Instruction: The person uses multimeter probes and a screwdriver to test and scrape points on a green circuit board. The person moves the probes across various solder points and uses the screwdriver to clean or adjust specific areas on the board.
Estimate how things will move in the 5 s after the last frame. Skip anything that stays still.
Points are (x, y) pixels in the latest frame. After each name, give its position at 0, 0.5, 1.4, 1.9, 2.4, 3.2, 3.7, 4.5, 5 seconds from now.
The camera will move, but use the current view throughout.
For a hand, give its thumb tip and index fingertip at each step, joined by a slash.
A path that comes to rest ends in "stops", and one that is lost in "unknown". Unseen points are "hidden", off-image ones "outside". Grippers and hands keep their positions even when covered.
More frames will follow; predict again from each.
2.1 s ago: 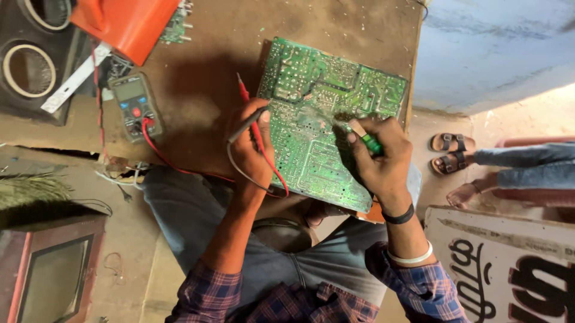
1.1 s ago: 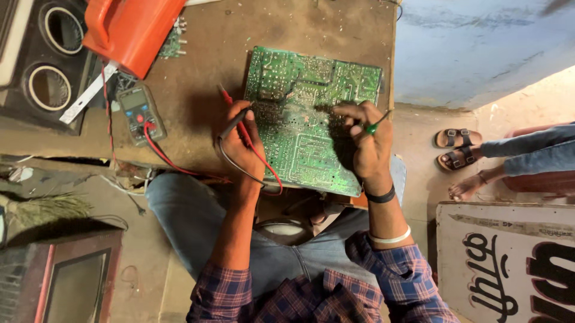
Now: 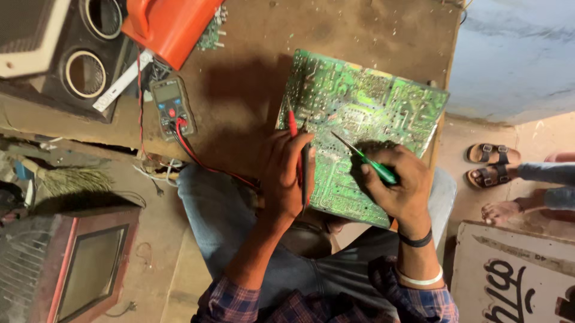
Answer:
green circuit board: (359, 137) (355, 134) (356, 143) (352, 138) (354, 138) (348, 144) (349, 144) (345, 143) (350, 145)
red multimeter probe: (295, 136) (296, 135) (308, 150) (301, 156) (299, 155) (291, 150) (294, 150) (296, 146) (307, 158)
black multimeter probe: (305, 170) (308, 167) (306, 159) (297, 165) (294, 155) (294, 163) (296, 166) (299, 164) (307, 181)
green-handled screwdriver: (368, 161) (367, 174) (372, 175) (379, 163) (368, 161) (366, 160) (374, 158) (373, 159) (383, 153)
left hand: (311, 148)/(309, 134) (312, 145)/(312, 128) (320, 150)/(323, 138) (317, 152)/(317, 141) (320, 147)/(314, 140) (310, 149)/(308, 133) (312, 152)/(309, 136) (313, 152)/(312, 135) (321, 165)/(324, 152)
right hand: (365, 164)/(374, 156) (357, 174)/(359, 165) (358, 180)/(361, 166) (365, 170)/(363, 153) (355, 172)/(354, 157) (349, 159)/(352, 150) (356, 158)/(357, 151) (357, 156)/(358, 151) (372, 147)/(372, 143)

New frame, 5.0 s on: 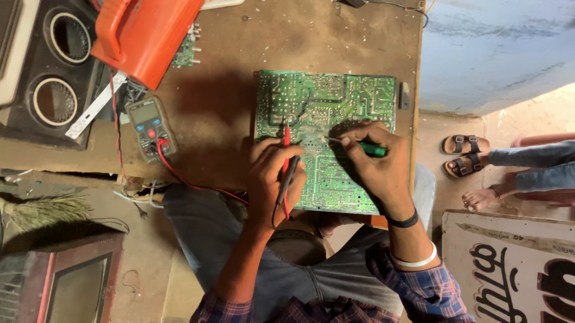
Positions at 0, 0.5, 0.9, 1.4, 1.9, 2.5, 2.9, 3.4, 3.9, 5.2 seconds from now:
black multimeter probe: (287, 179) (289, 180) (290, 178) (284, 181) (287, 172) (295, 176) (297, 177) (299, 175) hidden hidden
green-handled screwdriver: (358, 146) (358, 146) (359, 146) (361, 148) (361, 150) (360, 145) (382, 138) (374, 128) stops
left hand: (300, 163)/(301, 150) (299, 167)/(299, 154) (301, 165)/(301, 153) (299, 163)/(299, 152) (296, 159)/(295, 144) (304, 161)/(301, 142) (307, 160)/(305, 142) (311, 158)/(308, 142) (348, 247)/(352, 234) outside/(528, 308)
right hand: (346, 141)/(346, 137) (347, 142)/(347, 139) (346, 141)/(349, 137) (346, 145)/(347, 140) (347, 149)/(346, 144) (347, 143)/(349, 137) (364, 131)/(363, 129) (359, 122)/(362, 119) stops

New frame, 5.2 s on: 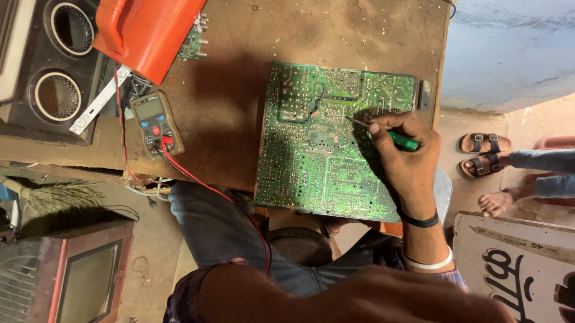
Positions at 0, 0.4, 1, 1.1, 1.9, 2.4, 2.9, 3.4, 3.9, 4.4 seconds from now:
red multimeter probe: hidden hidden (313, 133) (314, 134) (308, 140) (298, 138) (302, 133) (299, 131) (303, 131) (305, 128)
black multimeter probe: hidden hidden (315, 153) (315, 154) (305, 158) (292, 158) (293, 155) (291, 153) (302, 148) (303, 146)
green-handled screwdriver: (388, 135) (389, 130) (398, 136) (402, 139) (390, 130) (397, 128) (371, 158) (363, 156) (362, 140) (360, 137)
left hand: outside outside (328, 138)/(328, 110) (327, 138)/(326, 117) (324, 143)/(325, 126) (313, 139)/(313, 124) (316, 136)/(318, 121) (318, 131)/(315, 119) (320, 132)/(319, 115) (321, 129)/(321, 114)
right hand: (373, 127)/(377, 124) (374, 124)/(377, 121) (390, 125)/(391, 116) (394, 123)/(388, 115) (409, 112)/(384, 125) (394, 112)/(380, 120) (360, 164)/(366, 143) (357, 170)/(357, 140) (367, 151)/(374, 138) (365, 150)/(369, 143)

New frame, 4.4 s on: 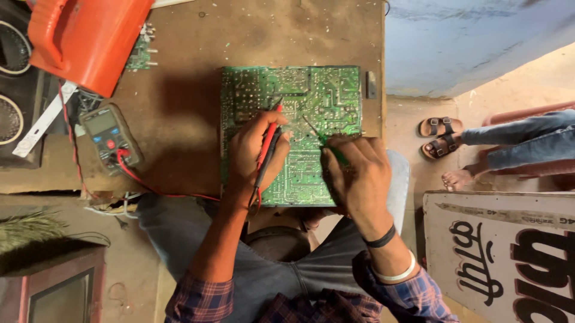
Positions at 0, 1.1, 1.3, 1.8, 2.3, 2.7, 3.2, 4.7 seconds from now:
green-handled screwdriver: (323, 140) (323, 139) (323, 139) (335, 142) (349, 144) (378, 147) (369, 144) (431, 105)
right hand: (330, 151)/(332, 144) (332, 157)/(331, 142) (332, 157)/(331, 143) (338, 152)/(340, 140) (350, 152)/(355, 141) (381, 156)/(386, 146) (371, 153)/(378, 144) (436, 109)/(451, 97)

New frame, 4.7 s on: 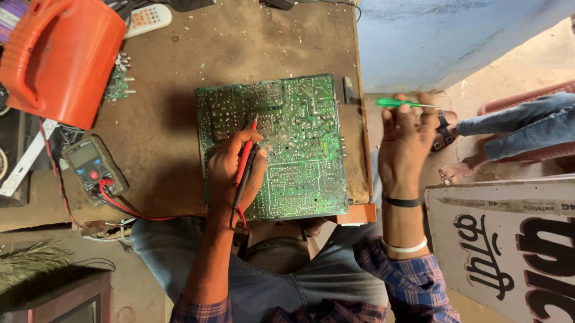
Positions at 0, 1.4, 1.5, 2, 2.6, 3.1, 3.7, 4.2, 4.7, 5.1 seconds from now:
red multimeter probe: (244, 155) (239, 144) (241, 143) (245, 144) (233, 137) (236, 141) (238, 141) (240, 141) (243, 144) (243, 164)
black multimeter probe: (245, 176) (249, 162) (253, 163) (253, 160) (235, 158) (236, 163) (239, 165) (241, 164) (242, 166) (224, 178)
green-handled screwdriver: (401, 103) (371, 132) (367, 133) (392, 153) (306, 158) (302, 163) (299, 162) (300, 161) stops
left hand: (261, 152)/(256, 138) (250, 147)/(241, 119) (257, 151)/(245, 121) (267, 147)/(253, 122) (250, 143)/(242, 112) (251, 143)/(245, 116) (254, 142)/(247, 116) (257, 142)/(250, 116) (258, 143)/(250, 116) (254, 147)/(258, 137)
right hand: (405, 107)/(419, 94) (371, 131)/(388, 110) (368, 138)/(392, 109) (372, 157)/(382, 123) (293, 159)/(298, 150) (291, 163)/(292, 154) (290, 164)/(291, 155) (291, 165)/(290, 154) stops

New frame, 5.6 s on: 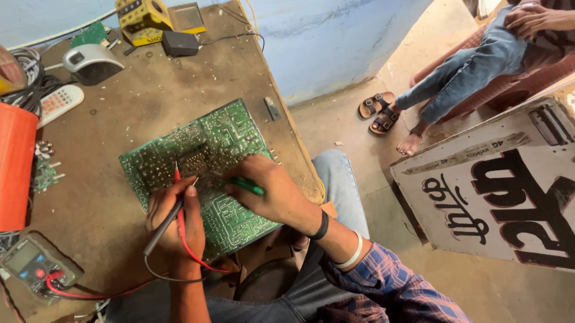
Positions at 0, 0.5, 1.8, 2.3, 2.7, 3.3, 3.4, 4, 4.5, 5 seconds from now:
red multimeter probe: (180, 202) (177, 194) (189, 202) (202, 217) (191, 228) (176, 207) stops
black multimeter probe: (165, 224) (190, 210) (204, 213) (227, 242) (254, 178) (249, 174) (249, 172) (252, 174) (251, 174) (260, 170)
green-handled screwdriver: (241, 183) (285, 167) (277, 176) (277, 176) hidden hidden hidden hidden hidden hidden
left hand: (190, 188)/(191, 179) (193, 184)/(184, 172) (197, 196)/(184, 174) (205, 220)/(186, 187) (195, 211)/(180, 189) (181, 201)/(173, 187) stops
right hand: (229, 193)/(227, 178) (290, 171)/(290, 161) (240, 215)/(227, 193) (227, 233)/(207, 219) (246, 178)/(255, 173) (238, 173)/(236, 156) (238, 172)/(240, 158) (237, 173)/(237, 162) (236, 176)/(236, 165) (246, 167)/(239, 159)

